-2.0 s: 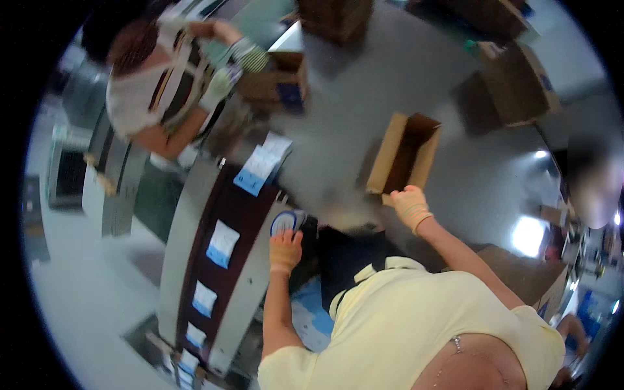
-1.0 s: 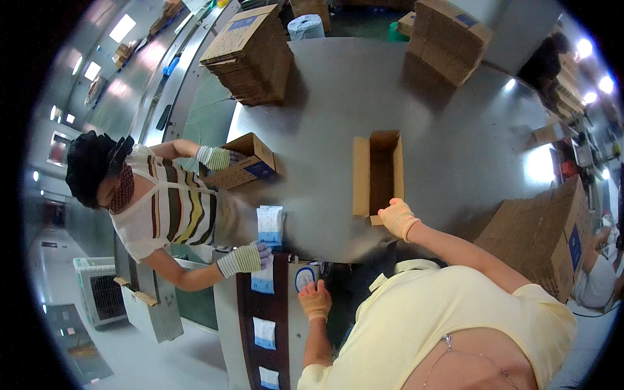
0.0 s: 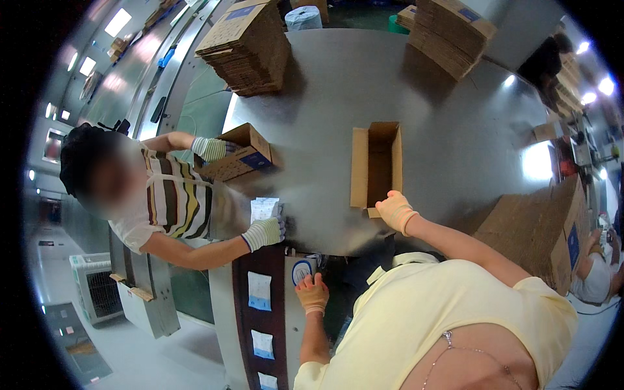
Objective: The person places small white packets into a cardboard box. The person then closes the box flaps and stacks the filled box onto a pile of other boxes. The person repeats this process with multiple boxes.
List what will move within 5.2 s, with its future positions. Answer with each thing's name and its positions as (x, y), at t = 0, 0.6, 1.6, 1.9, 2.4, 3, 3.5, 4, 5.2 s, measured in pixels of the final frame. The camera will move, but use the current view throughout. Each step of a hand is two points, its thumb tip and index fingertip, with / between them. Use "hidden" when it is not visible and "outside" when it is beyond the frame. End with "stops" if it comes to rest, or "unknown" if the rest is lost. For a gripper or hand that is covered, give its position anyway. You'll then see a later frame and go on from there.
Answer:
brown cardboard box with blue label: (378, 169) (378, 168) (381, 165) (379, 164) (369, 167) (360, 164) (362, 146) (366, 156) (360, 161)
bunch of white and blue packets: hidden hidden (240, 261) (274, 224) (323, 195) (312, 150) (391, 156) (372, 186) (374, 198)
left hand: (321, 282)/(318, 277) (321, 283)/(318, 275) (239, 263)/(237, 262) (278, 229)/(268, 221) (344, 196)/(341, 183) (320, 156)/(310, 142) (394, 175)/(377, 152) (360, 209)/(370, 186) (272, 221)/(266, 220)
right hand: (387, 213)/(386, 211) (387, 212)/(387, 211) (392, 213)/(389, 209) (393, 216)/(391, 214) (392, 219)/(392, 216) (376, 219)/(376, 214) (361, 212)/(368, 208) (369, 200)/(366, 186) (389, 205)/(381, 190)

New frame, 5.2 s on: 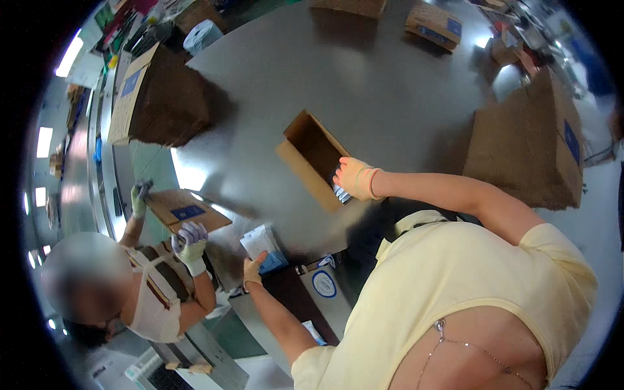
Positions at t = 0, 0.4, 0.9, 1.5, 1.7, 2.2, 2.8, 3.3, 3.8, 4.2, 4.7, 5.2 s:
brown cardboard box with blue label: (314, 159) (310, 162) (324, 149) (319, 140) (322, 145) (313, 149) (323, 158) (331, 153) stops
bunch of white and blue packets: (263, 247) (280, 214) (311, 155) (329, 148) (329, 167) (331, 149) (337, 158) (339, 158) (332, 161) (325, 164) (329, 162) (333, 162)
bunch of white and blue packets: hidden hidden hidden hidden hidden (278, 291) (280, 294) (288, 212) (262, 169) (302, 141) (311, 134) (309, 135)
left hand: (262, 249)/(257, 251) (307, 204)/(299, 198) (332, 161)/(313, 147) (335, 162)/(327, 142) (328, 190)/(321, 151) (337, 175)/(324, 157) (279, 295)/(270, 294) (296, 220)/(277, 210) (260, 167)/(249, 154) (316, 149)/(288, 138) (314, 154)/(307, 144) (314, 171)/(300, 167)
right hand: (360, 188)/(346, 177) (348, 196)/(337, 188) (344, 193)/(342, 187) (348, 193)/(338, 186) (354, 191)/(328, 164) (362, 187)/(333, 161) (369, 188)/(336, 165) (369, 189)/(342, 167) (361, 191)/(337, 172) (357, 191)/(336, 174) (359, 192)/(337, 174) (350, 174)/(354, 171)

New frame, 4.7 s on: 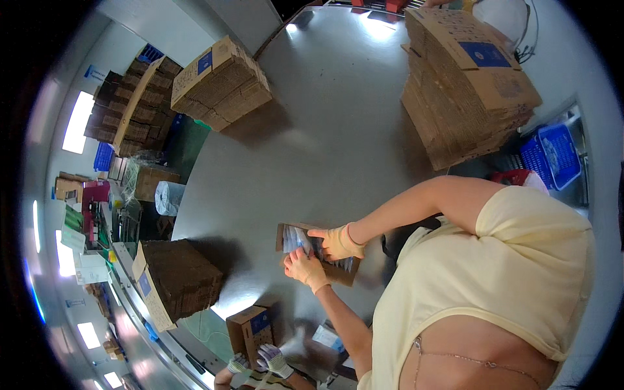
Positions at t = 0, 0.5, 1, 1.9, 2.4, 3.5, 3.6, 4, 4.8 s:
brown cardboard box with blue label: (318, 253) (317, 252) (324, 222) (440, 6) hidden hidden hidden hidden hidden
brown cardboard box with blue label: (480, 57) (480, 57) (480, 57) (480, 57) (465, 56) (339, 243) (337, 245) (330, 232) (330, 260)
left hand: (309, 252)/(299, 250) (318, 265)/(308, 267) (307, 255)/(299, 254) (391, 133)/(379, 121) (441, 83)/(428, 65) (331, 256)/(327, 258) (342, 251)/(332, 247) (324, 260)/(325, 246) (330, 277)/(328, 270)
right hand: (360, 256)/(335, 256) (343, 249)/(346, 243) (348, 217)/(353, 218) (460, 97)/(457, 85) (495, 76)/(514, 69) (361, 231)/(348, 231) (359, 231)/(344, 229) (392, 235)/(364, 223) (378, 252)/(366, 252)

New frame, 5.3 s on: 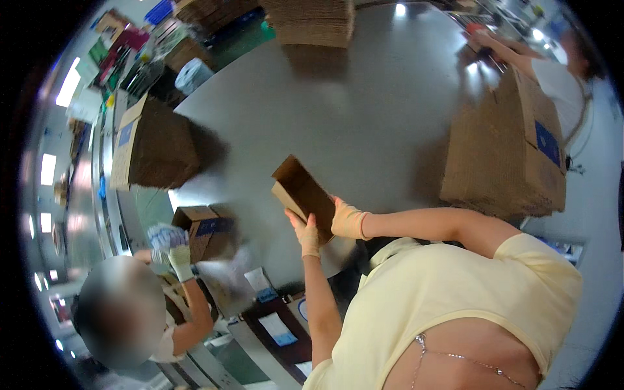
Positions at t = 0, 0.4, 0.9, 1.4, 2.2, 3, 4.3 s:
brown cardboard box with blue label: (304, 197) (311, 198) (314, 194) (316, 192) (317, 193) (314, 194) (306, 197)
left hand: (312, 217)/(289, 206) (315, 282)/(312, 283) (321, 286)/(317, 286) (321, 286)/(316, 285) (321, 286)/(317, 284) (321, 285)/(317, 284) (305, 360)/(297, 360)
right hand: (354, 221)/(343, 214) (360, 220)/(358, 219) (355, 222)/(348, 221) (353, 221)/(353, 221) stops

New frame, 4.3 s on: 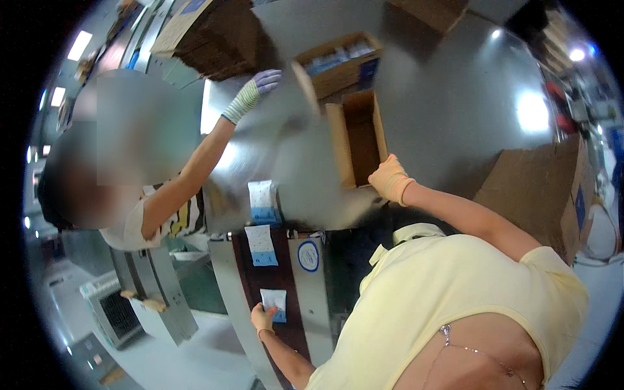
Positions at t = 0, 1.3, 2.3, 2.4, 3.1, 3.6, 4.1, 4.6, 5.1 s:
brown cardboard box with blue label: (358, 140) (344, 134) (343, 130) (345, 130) (354, 137) (352, 138) (336, 137) (347, 134) (344, 130)
bunch of white and blue packets: (274, 305) (307, 134) (363, 155) (361, 155) (366, 164) (364, 165) (354, 165) (360, 169) (366, 172)
bunch of white and blue packets: hidden hidden hidden hidden (260, 235) (262, 202) (293, 168) (332, 127) (353, 142)
left hand: (272, 308)/(264, 305) (314, 146)/(300, 125) (347, 162)/(351, 145) (347, 154)/(349, 147) (286, 237)/(276, 227) (257, 207)/(253, 208) (318, 172)/(312, 165) (341, 133)/(329, 117) (347, 157)/(349, 128)
right hand: (388, 186)/(388, 186) (378, 184)/(374, 175) (372, 178)/(372, 171) (370, 179)/(369, 172) (381, 181)/(372, 166) (379, 179)/(372, 167) (370, 185)/(359, 169) (365, 179)/(360, 169) (365, 175)/(360, 164)

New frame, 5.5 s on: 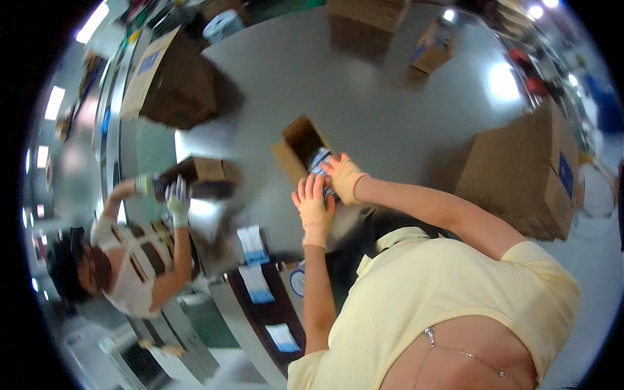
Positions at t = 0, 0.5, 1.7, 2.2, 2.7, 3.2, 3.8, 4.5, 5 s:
brown cardboard box with blue label: (304, 156) (318, 165) (314, 163) (319, 162) (331, 162) (493, 77) (585, 113) hidden hidden
brown cardboard box with blue label: (562, 172) (562, 172) (562, 172) (562, 172) (562, 172) (562, 172) (560, 177) (437, 72) (306, 169)
bunch of white and blue packets: (321, 164) (326, 168) (322, 167) (322, 168) (335, 162) hidden hidden hidden hidden
bunch of white and blue packets: (283, 337) (284, 341) (270, 176) (304, 144) (330, 134) hidden hidden hidden hidden
left hand: (328, 197)/(318, 176) (285, 343)/(274, 342) (280, 182)/(262, 172) (302, 161)/(282, 136) (319, 155)/(302, 139) (334, 166)/(332, 160) (540, 172)/(546, 148) (367, 89)/(388, 93) (283, 198)/(284, 192)
right hand: (347, 193)/(332, 178) (354, 193)/(337, 178) (345, 196)/(333, 184) (337, 196)/(328, 186) (338, 210)/(336, 203) (466, 104)/(474, 94) (563, 202)/(562, 219) (470, 119)/(504, 102) (349, 199)/(335, 185)

